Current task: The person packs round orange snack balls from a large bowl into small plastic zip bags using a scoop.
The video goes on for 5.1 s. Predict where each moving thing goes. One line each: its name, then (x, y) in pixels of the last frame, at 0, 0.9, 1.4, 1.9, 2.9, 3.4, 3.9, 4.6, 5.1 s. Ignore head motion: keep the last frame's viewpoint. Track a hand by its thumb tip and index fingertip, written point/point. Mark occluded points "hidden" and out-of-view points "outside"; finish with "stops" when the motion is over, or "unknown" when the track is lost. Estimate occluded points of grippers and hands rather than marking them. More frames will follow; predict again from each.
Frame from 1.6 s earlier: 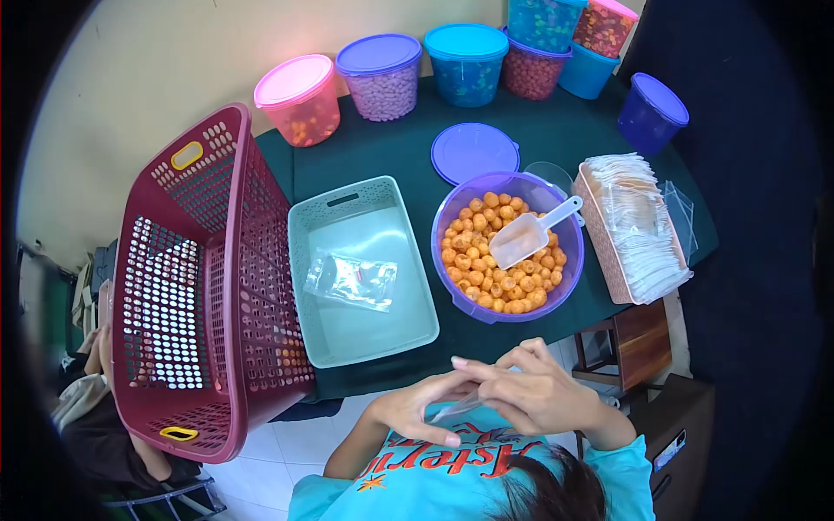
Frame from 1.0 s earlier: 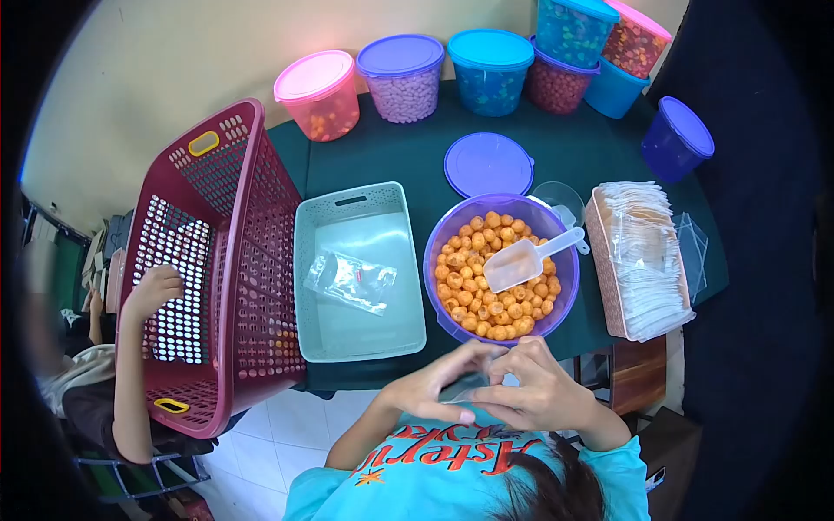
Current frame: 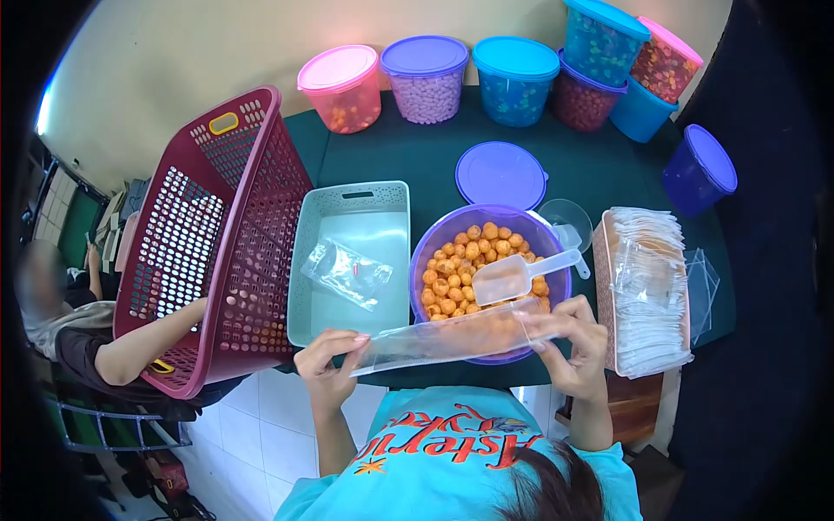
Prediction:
translucent plastic scoop: (515, 276) (515, 276) (545, 270) (485, 299) (476, 269) (522, 248) (493, 268) (502, 245) (499, 254)
clear zip bag: (450, 339) (414, 343) (410, 332) (398, 320) (440, 302) (412, 289) (392, 303) (422, 296) (440, 307)
left hand: (363, 346)/(361, 341) (427, 385)/(415, 299) (420, 371)/(410, 296) (416, 361)/(393, 281) (468, 324)/(451, 248) (426, 331)/(396, 250) (411, 351)/(380, 262) (442, 334)/(412, 249) (465, 309)/(465, 224)
right hand: (532, 342)/(529, 330) (516, 301)/(527, 240) (562, 287)/(558, 241) (491, 324)/(492, 276) (509, 281)/(497, 243) (540, 271)/(531, 224) (504, 290)/(501, 248) (535, 275)/(526, 211) (535, 269)/(522, 218)

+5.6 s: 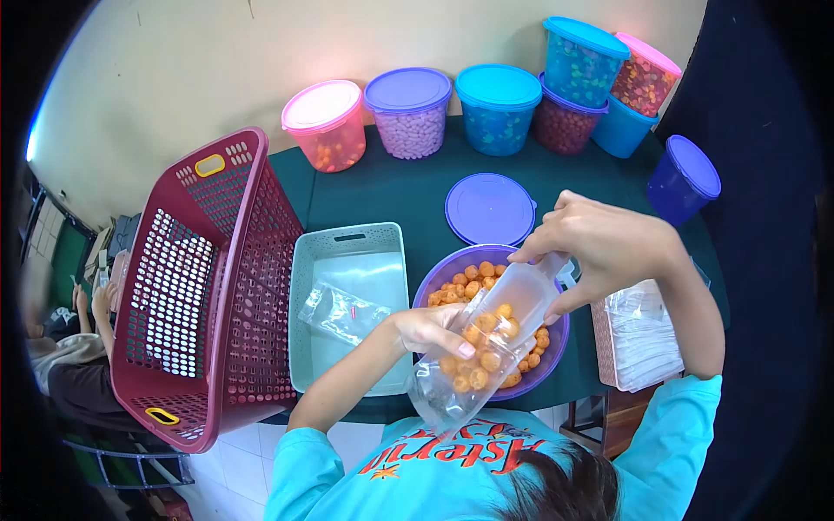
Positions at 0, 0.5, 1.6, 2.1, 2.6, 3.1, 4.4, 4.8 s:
translucent plastic scoop: (515, 301) (526, 288) (519, 316) stops
clear zip bag: (461, 370) (482, 343) (466, 295) (478, 316) (483, 331) (492, 358) (347, 422) (259, 440)
left hand: (474, 355)/(510, 326) (501, 354)/(524, 303) (471, 309)/(463, 254) (500, 342)/(486, 299) (467, 318)/(469, 307) (493, 362)/(489, 356) (238, 474)/(228, 462) (163, 499)/(145, 490)
right hand: (554, 318)/(523, 261) (583, 276)/(549, 244) (529, 339)/(523, 281) (508, 311)/(488, 283) (522, 313)/(509, 305) (503, 363)/(509, 356) (285, 469)/(268, 466) (178, 480)/(156, 481)

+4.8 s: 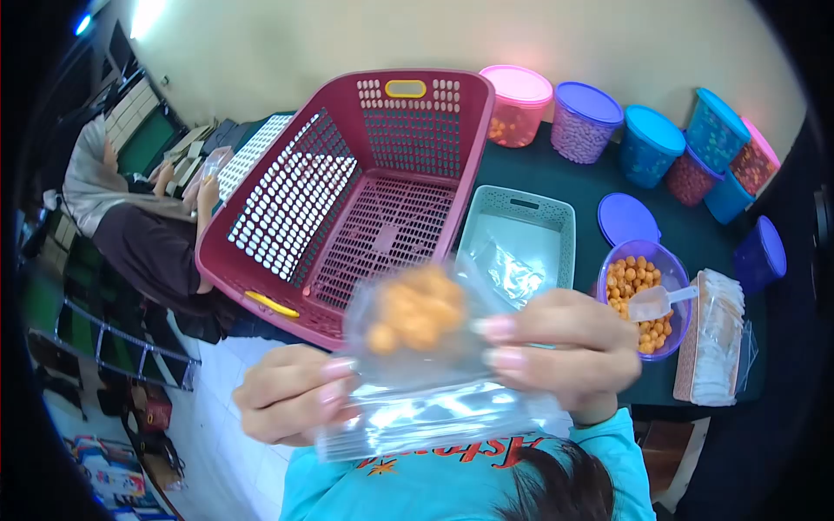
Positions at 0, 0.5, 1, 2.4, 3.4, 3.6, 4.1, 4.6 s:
clear zip bag: (424, 358) (337, 297) (414, 277) stops
clear zip bag: hidden hidden hidden (691, 338) (606, 323) (600, 312) (619, 333) (625, 339)
left hand: (365, 408)/(337, 391) (313, 298)/(307, 273) (538, 343)/(535, 328) (675, 284)/(706, 290) (625, 292)/(636, 286) (631, 295)/(626, 275) (625, 335)/(636, 312) (637, 345)/(629, 305)
right hand: (493, 355)/(487, 348) (462, 331)/(459, 296) (703, 351)/(705, 345) (698, 316)/(707, 302) (638, 308)/(638, 301) (643, 313)/(644, 307) (652, 333)/(658, 325) (680, 297)/(682, 283)

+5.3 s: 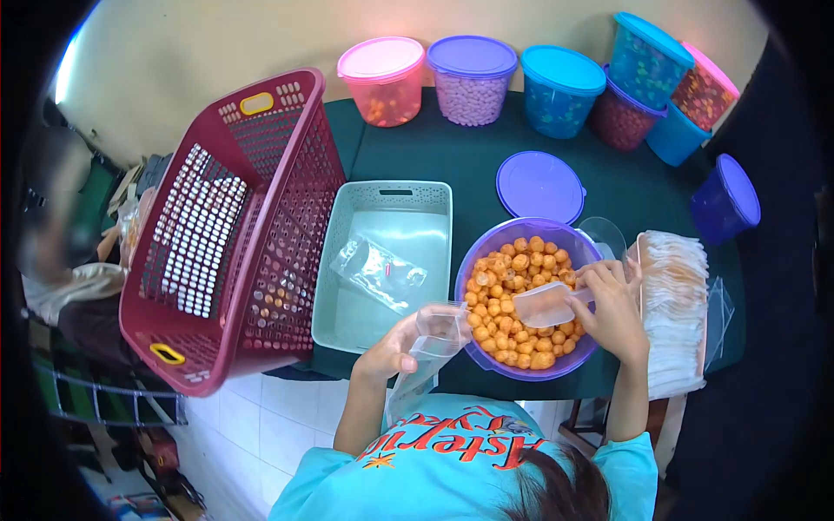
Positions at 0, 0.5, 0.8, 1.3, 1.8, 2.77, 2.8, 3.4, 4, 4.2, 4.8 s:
translucent plastic scoop: (551, 303) (556, 291) (559, 293) (555, 253) (511, 257) (514, 315) (516, 313) (526, 276) (507, 298) (521, 288) (554, 262)
clear zip bag: (427, 352) (359, 345) (369, 349) (391, 363) (418, 353) (422, 336) (423, 337) (460, 333) (473, 332) (477, 330) (412, 320)
left hand: (404, 366)/(458, 313) (332, 349)/(392, 298) (340, 351)/(396, 299) (354, 363)/(427, 314) (387, 368)/(453, 315) (416, 365)/(440, 295) (421, 366)/(441, 295) (488, 353)/(465, 285) (499, 356)/(473, 281) (499, 356)/(474, 273) (420, 352)/(412, 259)
right hand: (573, 301)/(583, 286) (573, 295)/(586, 286) (579, 294)/(590, 287) (580, 268)/(589, 261) (534, 262)/(525, 248) (527, 301)/(533, 305) (528, 301)/(534, 304) (553, 244)/(569, 254) (557, 277)/(569, 274) (569, 257)/(582, 263) (580, 242)/(593, 249)

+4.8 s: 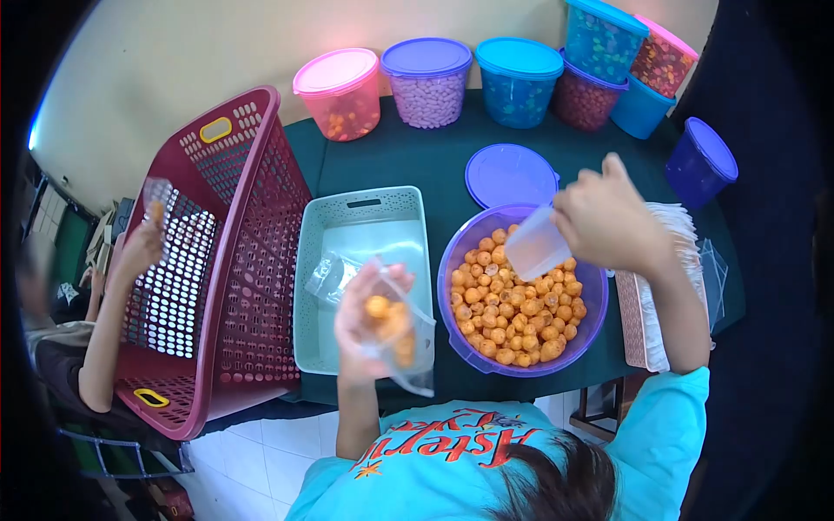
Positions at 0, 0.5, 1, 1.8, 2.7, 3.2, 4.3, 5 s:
translucent plastic scoop: (540, 242) (549, 264) stops
clear zip bag: (394, 328) (387, 339) (479, 302) (478, 333) (494, 323) (490, 345) (485, 368) (488, 352)
left hand: (407, 361)/(384, 262) (288, 319)/(372, 270) (439, 298)/(453, 240) (456, 296)/(462, 284) (494, 343)/(491, 294) (455, 310)/(460, 292) (479, 341)/(478, 335) (441, 337)/(444, 335)
right hand: (564, 216)/(578, 222) (562, 249)/(567, 234) (509, 289)/(497, 281) (508, 309)/(497, 275) (517, 316)/(503, 278) (524, 313)/(503, 292) (495, 339)/(497, 331) (532, 329)/(526, 335)

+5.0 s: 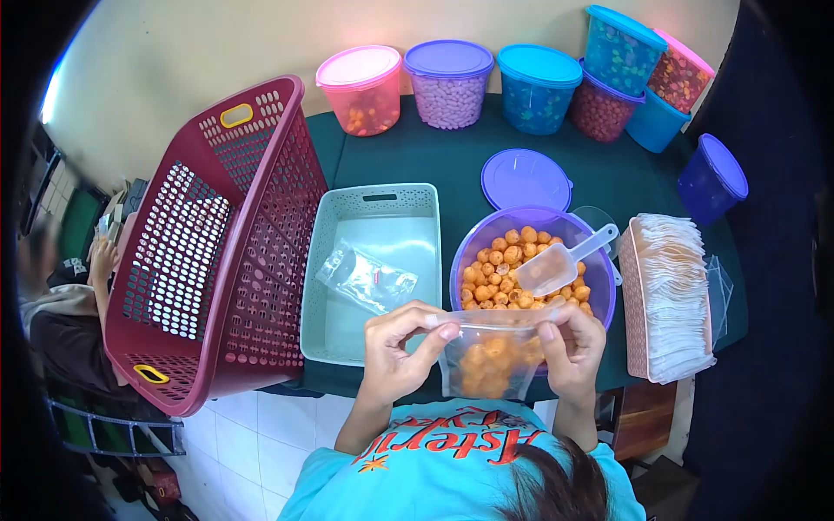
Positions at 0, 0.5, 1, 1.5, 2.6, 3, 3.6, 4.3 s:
clear zip bag: (493, 353) (451, 328) (160, 269) (273, 270) stops
clear zip bag: hidden hidden hidden hidden hidden (457, 369) (426, 373) (421, 387)
left hand: (452, 328)/(455, 326) (345, 318)/(353, 319) (134, 348)/(132, 333) (353, 372)/(332, 313) (502, 406)/(511, 389) (372, 354)/(426, 322) (337, 359)/(455, 299) (353, 376)/(453, 300)
right hand: (541, 325)/(535, 330) (501, 343)/(505, 304) (528, 336)/(531, 303) (590, 356)/(602, 336) (693, 266)/(696, 261) (500, 371)/(510, 344) (460, 352)/(472, 329) (443, 354)/(438, 335)

